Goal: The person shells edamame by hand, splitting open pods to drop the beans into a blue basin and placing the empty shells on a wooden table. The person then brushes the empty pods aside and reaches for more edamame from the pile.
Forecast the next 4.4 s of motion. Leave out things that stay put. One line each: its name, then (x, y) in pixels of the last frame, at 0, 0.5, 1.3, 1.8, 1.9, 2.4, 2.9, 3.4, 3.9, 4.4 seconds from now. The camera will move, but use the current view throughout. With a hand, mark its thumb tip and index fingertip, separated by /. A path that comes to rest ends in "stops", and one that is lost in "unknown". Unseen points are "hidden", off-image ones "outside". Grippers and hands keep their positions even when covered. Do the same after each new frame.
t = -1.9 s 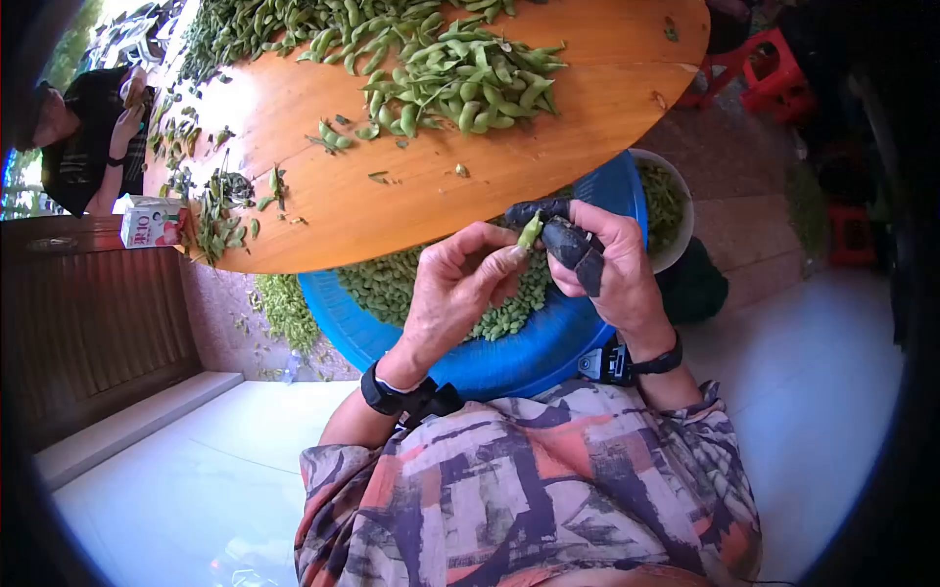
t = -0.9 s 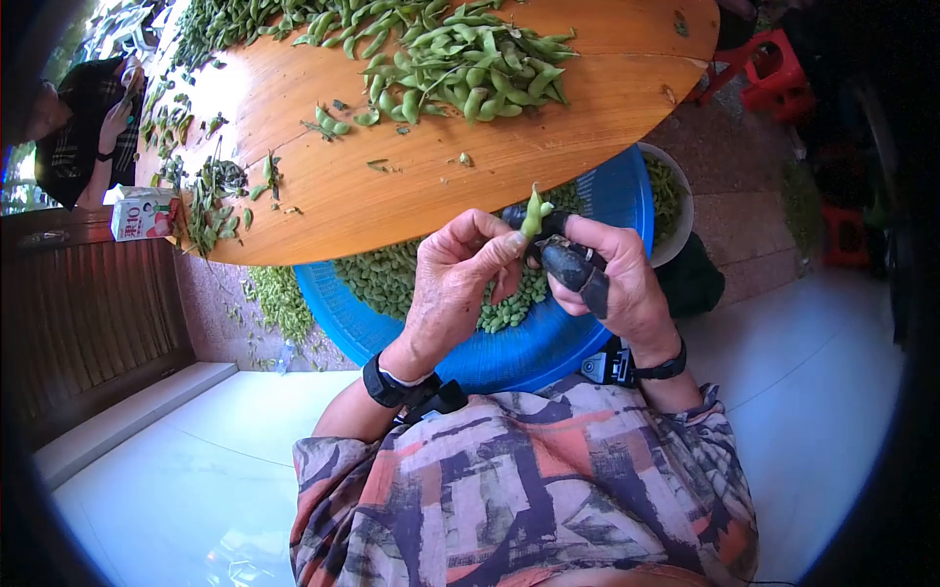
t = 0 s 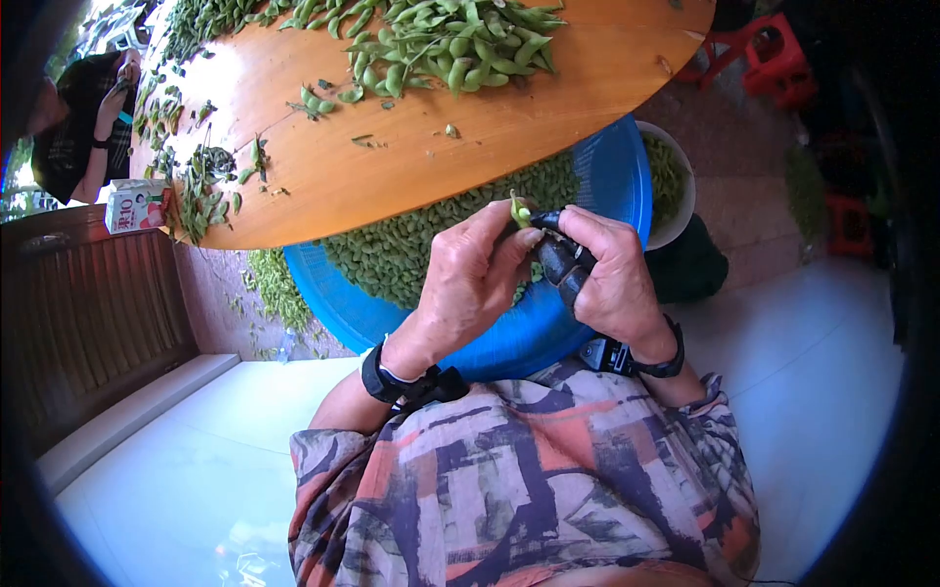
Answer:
green edamame pod: (520, 213) (545, 216) (536, 235) (539, 231) (546, 227) hidden hidden hidden hidden hidden
green edamame pod: (313, 101) (313, 101) (313, 101) (313, 101) (313, 101) (313, 104) (396, 108) (518, 185) (523, 190) (522, 193)
left hand: (530, 240)/(527, 223) (532, 228)/(544, 217) (536, 242)/(534, 262) (517, 242)/(544, 254) (521, 242)/(548, 257) (291, 101)/(296, 83) (371, 137)/(373, 131) (506, 201)/(504, 204) (509, 205)/(506, 204) (511, 211)/(507, 212)
right hand: (555, 251)/(555, 240) (571, 249)/(571, 240) (553, 237)/(539, 202) (569, 205)/(548, 176) (582, 195)/(559, 166) (710, 175)/(705, 147) (633, 160)/(574, 152) (544, 204)/(537, 215) (552, 221)/(546, 218) (546, 222)/(540, 208)

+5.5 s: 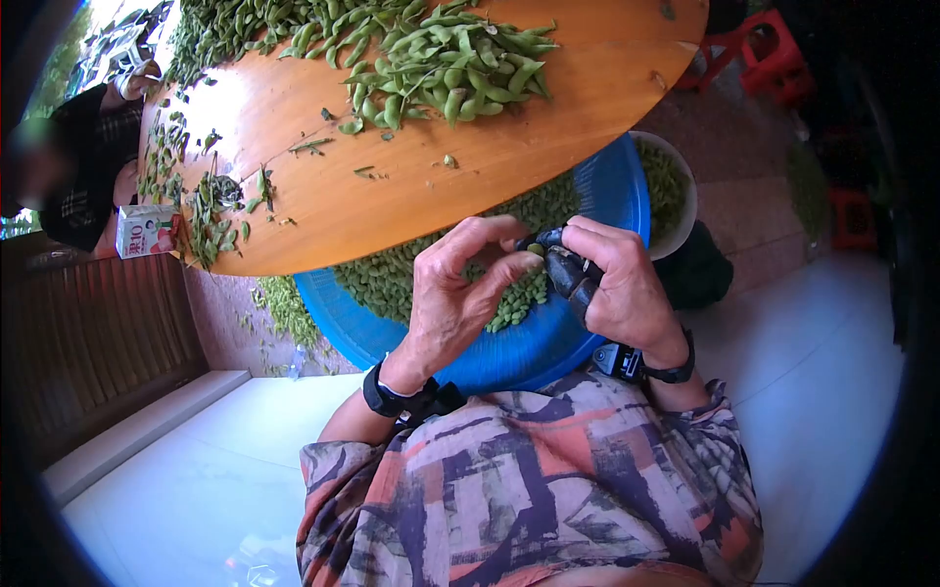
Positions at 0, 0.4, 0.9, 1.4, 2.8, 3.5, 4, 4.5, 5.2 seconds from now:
green edamame pod: (535, 251) (535, 278) (528, 287) (525, 274) (536, 270) (520, 262) (515, 248) (517, 247) (539, 259)
left hand: (529, 266)/(518, 234) (534, 281)/(528, 269) (520, 266)/(520, 265) (522, 261)/(519, 263) (525, 273)/(532, 254) (517, 260)/(525, 258) (518, 256)/(545, 226) (512, 261)/(542, 230) (533, 263)/(534, 262)
right hand: (575, 271)/(570, 254) (578, 291)/(573, 278) (563, 310)/(561, 294) (552, 301)/(555, 288) (566, 282)/(559, 284) (553, 278)/(546, 273) (558, 283)/(545, 255) (551, 260)/(544, 242) (556, 259)/(549, 225)

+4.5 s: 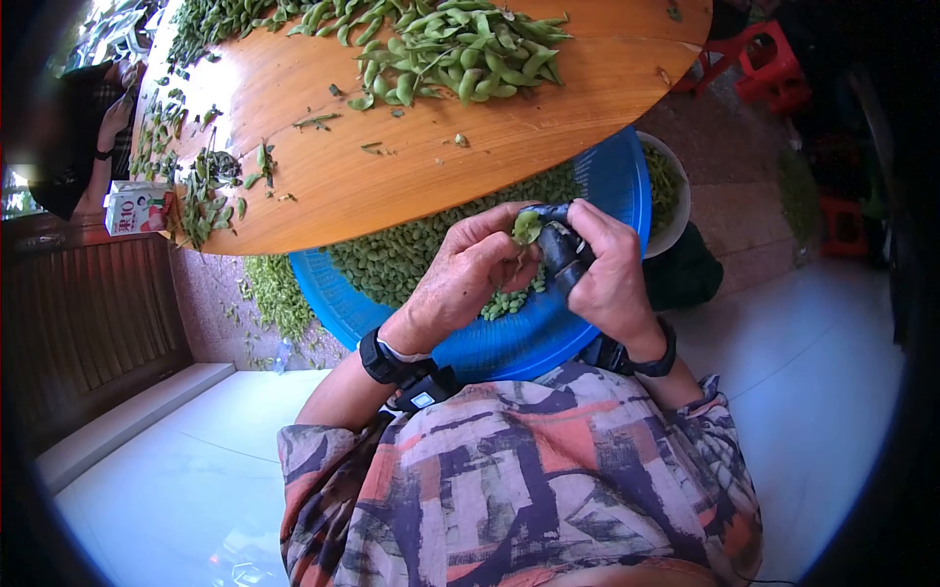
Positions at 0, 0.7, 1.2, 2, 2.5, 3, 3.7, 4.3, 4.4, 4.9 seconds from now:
green edamame pod: (526, 229) (548, 240) (536, 255) (658, 191) hidden hidden hidden hidden hidden hidden
green edamame pod: hidden hidden hidden hidden hidden (322, 50) (512, 172) (527, 198) (524, 201) (518, 207)
left hand: (519, 244)/(549, 215) (542, 245)/(542, 245) (509, 243)/(521, 238) (512, 278)/(504, 272) (352, 71)/(346, 70) (325, 67)/(313, 58) (495, 198)/(482, 187) (510, 222)/(507, 205) (530, 227)/(524, 206) (511, 202)/(535, 238)
right hand: (559, 243)/(553, 224) (565, 241)/(558, 208) (559, 251)/(542, 223) (721, 230)/(681, 181) (715, 173)/(711, 148) (636, 165)/(619, 130) (556, 173)/(537, 190) (560, 203)/(543, 202) (556, 217)/(544, 199) (570, 241)/(550, 225)

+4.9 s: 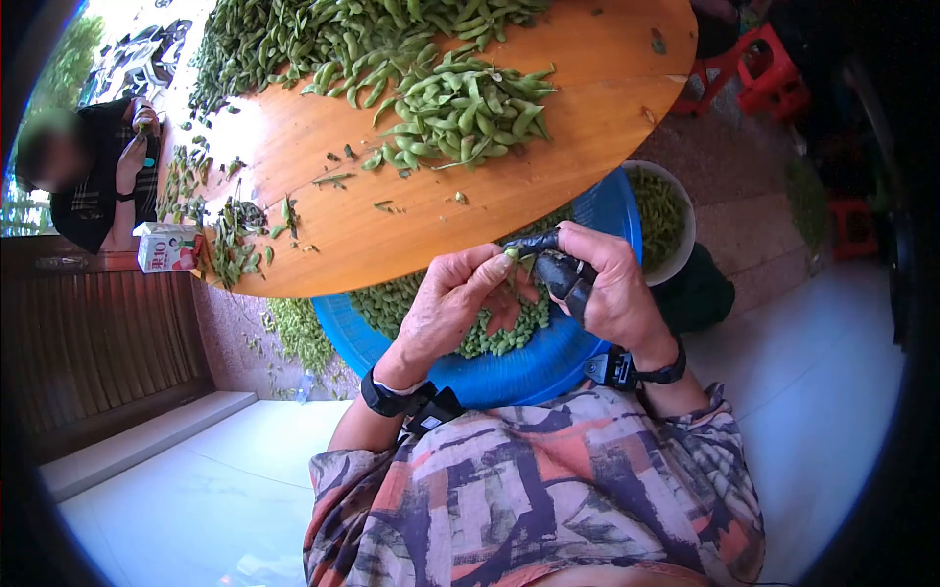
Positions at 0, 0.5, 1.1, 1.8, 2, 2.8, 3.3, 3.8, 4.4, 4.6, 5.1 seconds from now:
green edamame pod: (511, 257) (531, 275) (531, 295) (534, 293) (540, 288) (519, 271) (528, 281) (532, 281) (529, 274) (544, 274) hidden
left hand: (503, 253)/(527, 283) (531, 280)/(533, 301) (515, 270)/(541, 300) (535, 299)/(524, 305) (534, 303)/(531, 294) (520, 279)/(522, 292) (524, 286)/(519, 265) (528, 286)/(523, 273) (526, 275)/(527, 268) (517, 287)/(518, 282) (370, 158)/(381, 142)
right hand: (559, 284)/(540, 270) (549, 269)/(538, 245) (553, 267)/(518, 238) (549, 275)/(525, 244) (568, 254)/(530, 253) (549, 249)/(519, 242) (547, 272)/(539, 226) (544, 280)/(534, 237) (555, 280)/(541, 244) (563, 267)/(552, 247) (724, 213)/(714, 180)

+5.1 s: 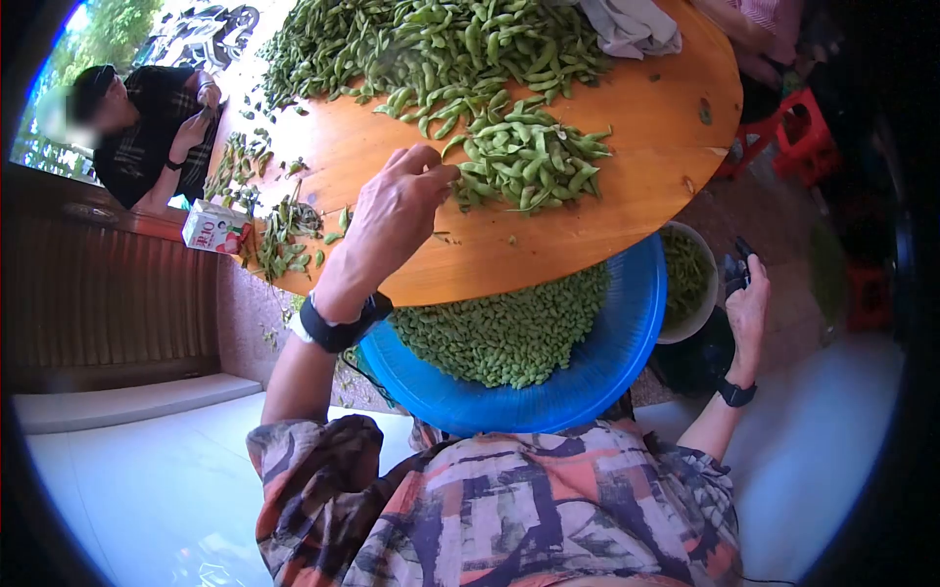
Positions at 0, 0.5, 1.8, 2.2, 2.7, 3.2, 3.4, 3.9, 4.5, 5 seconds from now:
small edamame pod: (448, 192) (459, 193) (425, 208) (425, 208) hidden hidden hidden hidden hidden hidden
green edamame pod: hidden hidden hidden hidden hidden (525, 243) (566, 275) (579, 288) (580, 303) (576, 311)
left hand: (438, 190)/(450, 177) (456, 212)/(452, 203) (504, 336)/(527, 325) (563, 336)/(567, 305) (447, 181)/(448, 166) (510, 252)/(509, 244) (553, 292)/(548, 285) (563, 302)/(546, 270) (564, 307)/(553, 294) (575, 317)/(573, 300)
right hand: (742, 281)/(738, 249) (636, 286)/(620, 264) (614, 311)/(602, 280) (593, 327)/(588, 303) (740, 262)/(744, 234) (597, 296)/(576, 290) (595, 293)/(568, 307) (603, 308)/(587, 310) (607, 307)/(583, 312) (600, 332)/(600, 317)

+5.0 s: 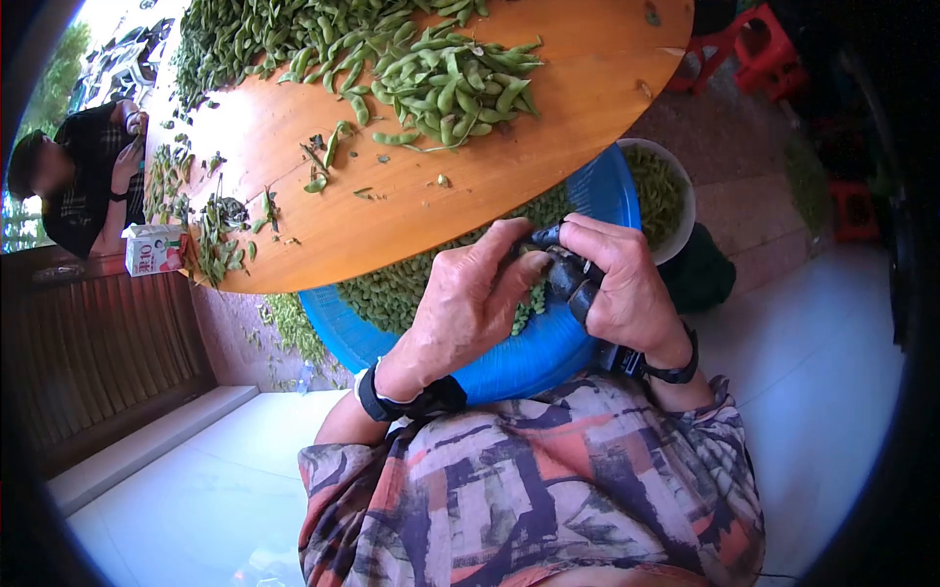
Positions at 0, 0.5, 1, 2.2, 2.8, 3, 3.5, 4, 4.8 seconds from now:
green edamame pod: (532, 251) (516, 249) (506, 250) hidden hidden hidden hidden hidden hidden
green edamame pod: (332, 147) (332, 147) (332, 147) (330, 141) (503, 226) (513, 234) (523, 247) (507, 257) (505, 262)
left hand: (532, 259)/(527, 238) (507, 247)/(536, 225) (505, 263)/(525, 220) (323, 163)/(316, 152) (494, 244)/(498, 241) (503, 251)/(504, 247) (512, 272)/(515, 261) (495, 247)/(515, 277) (504, 269)/(517, 258)
right hand: (566, 272)/(562, 254) (551, 284)/(543, 252) (540, 277)/(538, 247) (698, 189)/(692, 143) (542, 253)/(507, 236) (548, 248)/(514, 229) (548, 245)/(539, 259) (551, 281)/(546, 284) (542, 278)/(533, 259)

